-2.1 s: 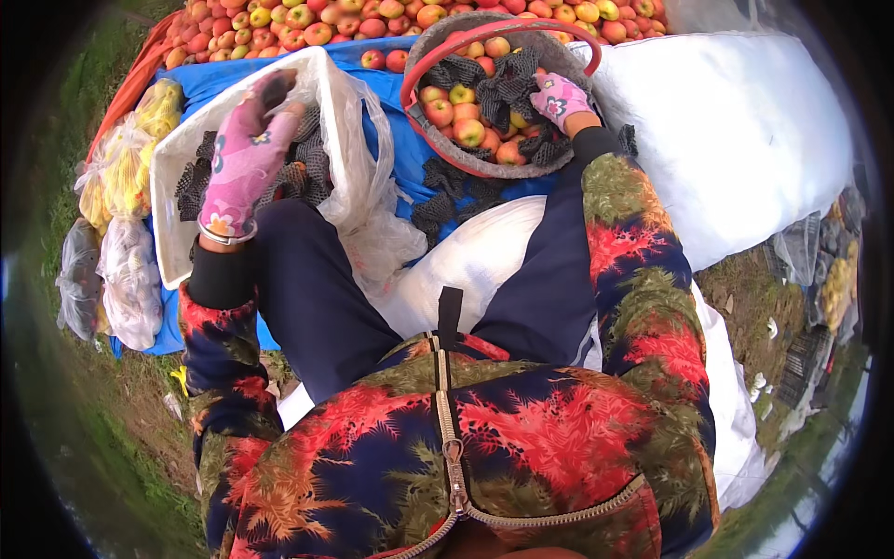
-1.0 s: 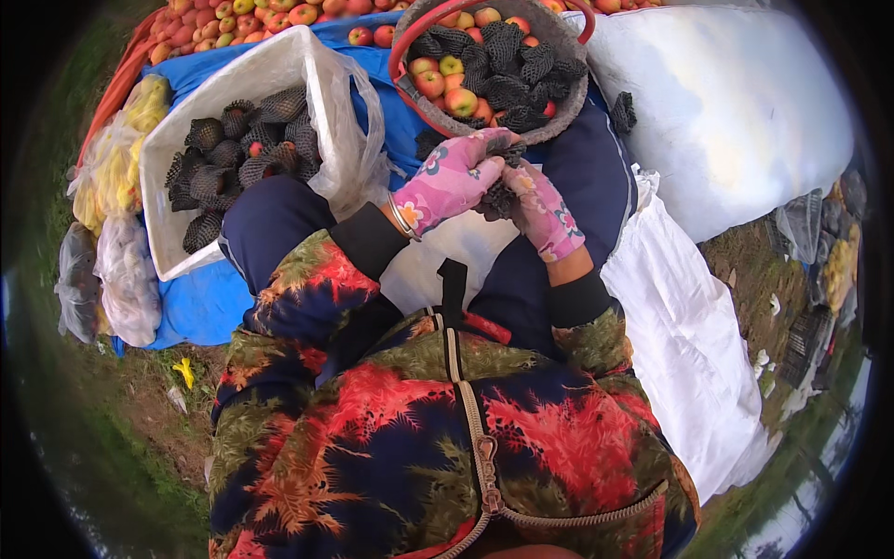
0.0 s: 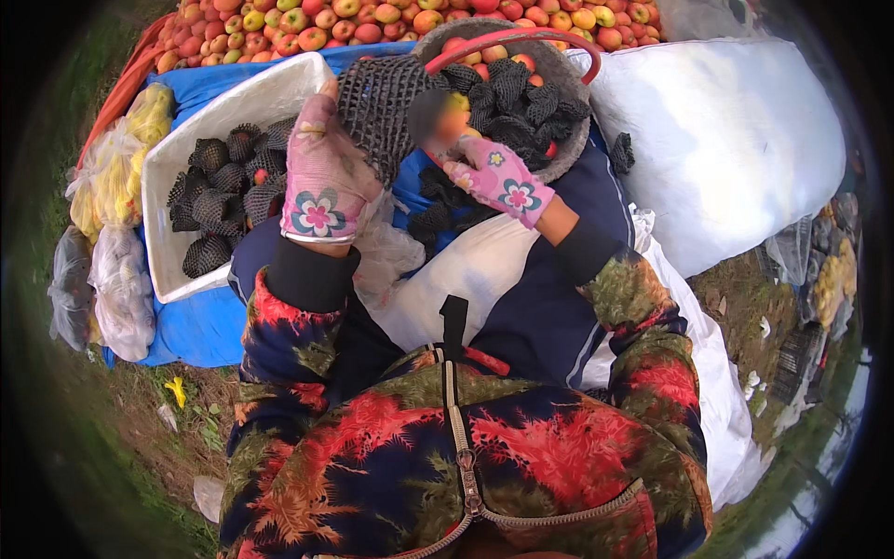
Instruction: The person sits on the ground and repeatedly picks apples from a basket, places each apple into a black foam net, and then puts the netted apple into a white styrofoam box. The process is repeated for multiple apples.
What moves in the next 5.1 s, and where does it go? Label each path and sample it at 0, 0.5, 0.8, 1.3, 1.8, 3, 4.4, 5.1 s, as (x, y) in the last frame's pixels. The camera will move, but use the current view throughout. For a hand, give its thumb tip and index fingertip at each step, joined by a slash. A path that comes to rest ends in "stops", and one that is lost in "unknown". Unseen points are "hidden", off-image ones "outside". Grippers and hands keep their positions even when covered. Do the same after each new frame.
black foam net: (380, 106) (326, 131) (332, 129) (361, 130) (480, 157) (361, 173) (232, 173) (232, 173)
yellow-green apple: hidden hidden hidden (478, 57) (499, 178) (335, 179) (238, 173) (238, 173)
black foam net: hidden hidden hidden hidden hidden hidden (514, 150) (475, 167)
left hand: (330, 89)/(356, 73) (263, 107)/(313, 84) (287, 96)/(322, 76) (347, 136)/(346, 103) (497, 179)/(498, 158) (350, 208)/(319, 149) (511, 152)/(498, 127) (465, 148)/(457, 124)
right hand: (447, 172)/(451, 171) (467, 81)/(459, 69) (505, 68)/(510, 52) (476, 65)/(490, 44) (514, 198)/(515, 153) (402, 280)/(393, 235) (525, 132)/(528, 119) (478, 183)/(474, 152)

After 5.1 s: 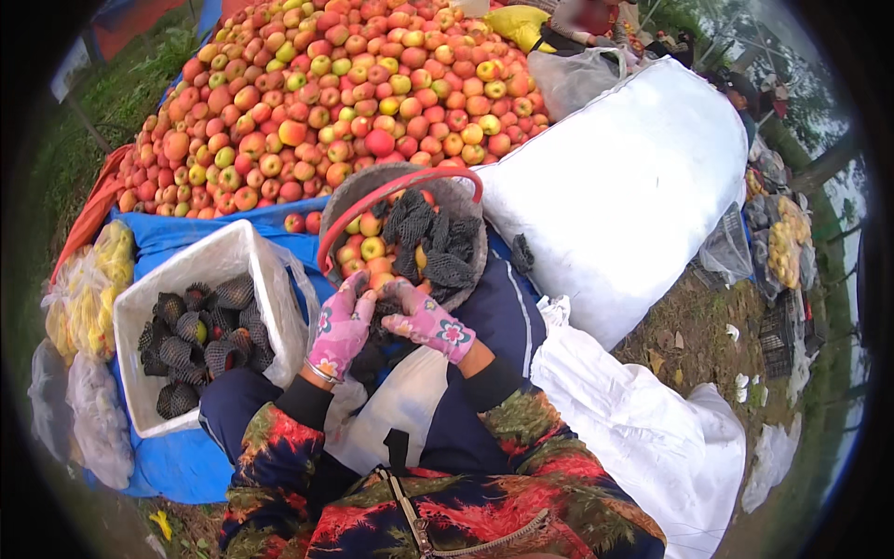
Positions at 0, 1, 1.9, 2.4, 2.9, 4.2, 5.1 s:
black foam net: (381, 307) (358, 266) (293, 233) (359, 243) (360, 256) (178, 296) (169, 305)
orange-red apple: hidden hidden (384, 239) (374, 273) (379, 285) (178, 299) (169, 307)
black foam net: hidden hidden hidden hidden hidden (443, 258) (404, 342)
left hand: (369, 294)/(362, 273) (321, 253)/(339, 250) (314, 255)/(289, 227) (372, 286)/(349, 238) (385, 301)/(356, 246) (192, 301)/(176, 280) (399, 348)/(410, 335)
right hand: (385, 321)/(379, 295) (362, 315)/(366, 299) (404, 215)/(376, 229) (438, 239)/(423, 255) (412, 262)/(402, 257) (437, 258)/(444, 247) (405, 371)/(406, 322)

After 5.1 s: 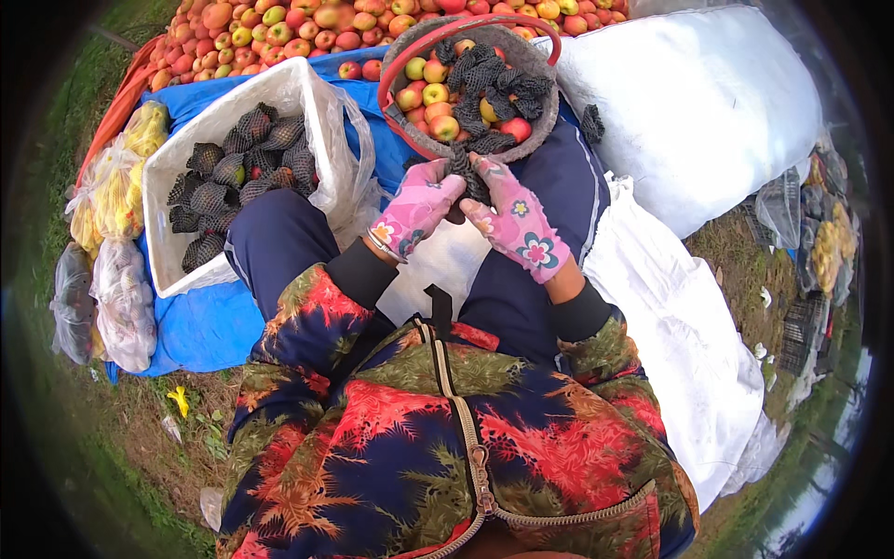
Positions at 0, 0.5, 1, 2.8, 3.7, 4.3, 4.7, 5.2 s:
black foam net: (468, 175) (476, 172) (458, 144) (409, 144) (392, 110) (255, 125) stops
red apple: hidden hidden hidden (437, 109) (389, 111) (255, 129) stops
black foam net: hidden hidden hidden hidden hidden (471, 110) (464, 88) (462, 92)
left hand: (462, 180)/(473, 171) (459, 176)/(468, 153) (427, 130)/(437, 147) (395, 114)/(407, 97) (330, 131)/(375, 62) (269, 153)/(264, 126) (288, 106)/(287, 86) (441, 99)/(438, 101)
right hand: (466, 204)/(474, 153) (488, 167)/(489, 169) (464, 181)/(467, 156) (461, 107)/(450, 81) (450, 93)/(411, 77) (478, 121)/(484, 110) (473, 90)/(472, 78) (497, 95)/(506, 66)

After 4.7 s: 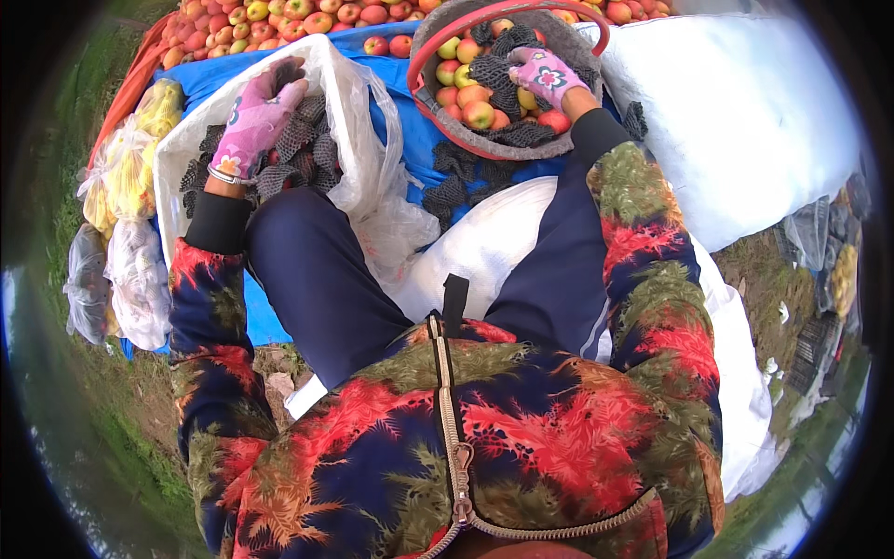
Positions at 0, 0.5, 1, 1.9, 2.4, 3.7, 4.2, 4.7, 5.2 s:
black foam net: (499, 73) (505, 85) (530, 152) (406, 81) (357, 70) (463, 116) (470, 63) (374, 88) (310, 107)
yellow-orange apple: hidden hidden hidden (462, 114) (487, 111) (498, 106) (494, 111) (397, 134) (313, 122)
left hand: (303, 91)/(302, 68) (481, 94)/(476, 93) (520, 143)/(506, 153) (363, 63)/(381, 49) (314, 53)/(327, 36) (460, 85)/(486, 77) (483, 134)/(492, 54) (345, 159)/(395, 59) (301, 113)/(297, 83)
right hand: (509, 76)/(508, 62) (544, 92)/(554, 59) (543, 140)/(533, 131) (477, 129)/(477, 117) (485, 105)/(487, 90) (513, 134)/(493, 39) (502, 117)/(478, 83) (486, 97)/(418, 69) (367, 136)/(356, 95)

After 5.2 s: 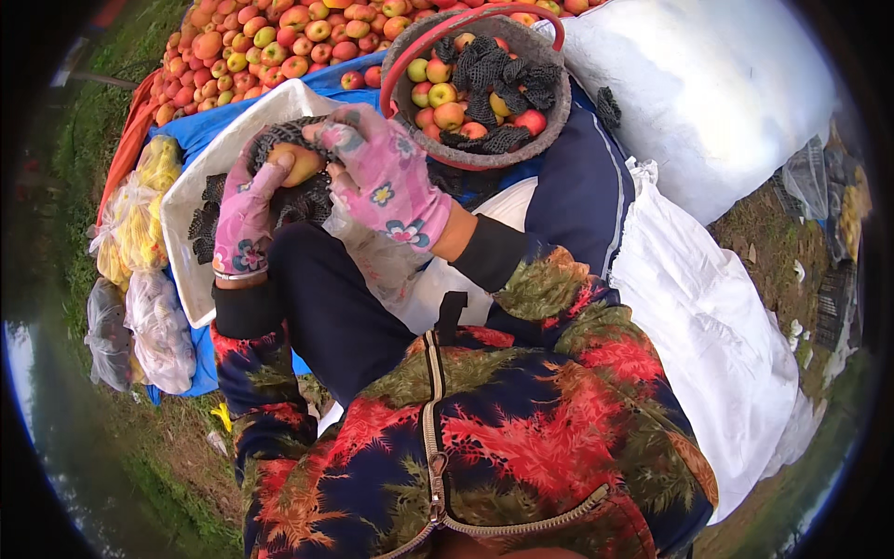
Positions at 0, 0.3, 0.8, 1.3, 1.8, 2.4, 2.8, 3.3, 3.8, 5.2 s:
black foam net: hidden hidden (474, 72) (484, 163) (506, 179) (498, 170) (524, 213) (487, 159) (304, 112) (446, 142)
red-yellow apple: hidden hidden hidden hidden hidden hidden hidden hidden (464, 100) (402, 115)
left hand: (282, 158)/(277, 130) (293, 163)/(291, 129) (306, 169)/(305, 143) (504, 183)/(497, 159) (472, 180)/(477, 172) (508, 210)/(496, 178) (497, 210)/(530, 172) (505, 202)/(520, 200) (251, 129)/(271, 107) (357, 101)/(420, 77)
right hand: (342, 170)/(324, 135) (440, 134)/(435, 124) (472, 79)/(479, 74) (500, 165)/(492, 148) (534, 193)/(531, 170) (500, 183)/(511, 165) (534, 180)/(528, 167) (503, 177)/(506, 156) (459, 106)/(451, 90) (492, 127)/(469, 134)

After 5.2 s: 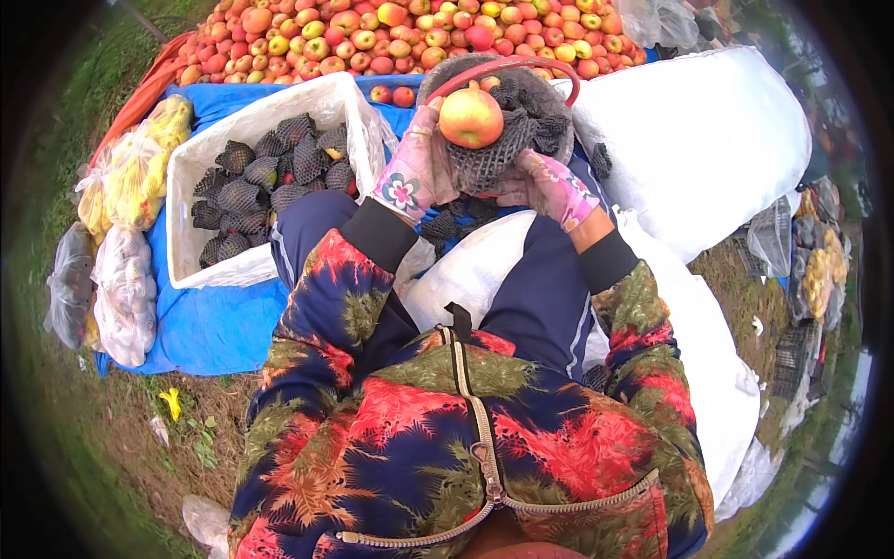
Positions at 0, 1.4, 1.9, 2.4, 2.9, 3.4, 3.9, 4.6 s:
black foam net: (489, 151) (311, 129) stops
red-yellow apple: (471, 117) (311, 130) (317, 125) stops
black foam net: hidden (467, 173) (504, 140) (523, 232) (535, 184) (521, 164) (455, 124) (416, 105)
left hand: (436, 97)/(482, 96) (316, 131)/(309, 109) (516, 158)/(501, 153) (519, 207)/(512, 202) (533, 214)/(528, 197) (498, 162)/(512, 155) (410, 108)/(432, 99) (353, 97)/(385, 80)
right hand: (519, 151)/(495, 155) (475, 176)/(473, 168) (506, 171)/(513, 157) (539, 221)/(528, 221) (537, 180)/(540, 168) (519, 195)/(523, 184) (463, 111)/(471, 101) (435, 88)/(444, 79)

